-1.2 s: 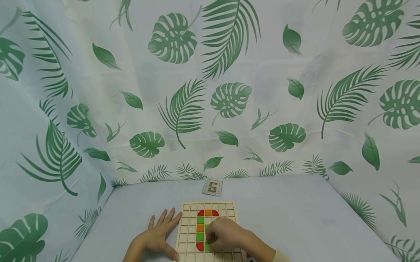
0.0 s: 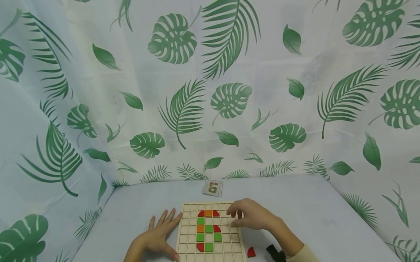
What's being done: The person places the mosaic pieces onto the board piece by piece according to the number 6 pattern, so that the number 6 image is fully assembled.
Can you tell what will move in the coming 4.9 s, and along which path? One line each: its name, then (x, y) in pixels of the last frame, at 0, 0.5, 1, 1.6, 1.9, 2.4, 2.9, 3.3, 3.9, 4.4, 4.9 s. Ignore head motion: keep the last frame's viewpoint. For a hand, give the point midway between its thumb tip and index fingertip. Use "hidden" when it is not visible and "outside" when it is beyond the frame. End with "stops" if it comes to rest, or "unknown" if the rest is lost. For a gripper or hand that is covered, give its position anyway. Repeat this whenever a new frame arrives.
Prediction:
red quarter-circle mosaic tile: (251, 253) (251, 253) (250, 253) (249, 248) (248, 244) (244, 235) (236, 221) (233, 217) (229, 224) (221, 237) hidden
right hand: (236, 220) (248, 232) (256, 249) (257, 247) (255, 244) (251, 236) (240, 222) (237, 220) (234, 226) (225, 238) unknown

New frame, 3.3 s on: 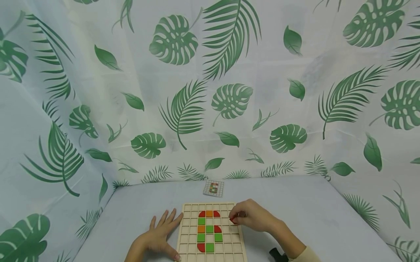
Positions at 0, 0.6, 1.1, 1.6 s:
red quarter-circle mosaic tile: (234, 218) (230, 224) (221, 237) hidden
right hand: (238, 220) (235, 226) (226, 239) unknown

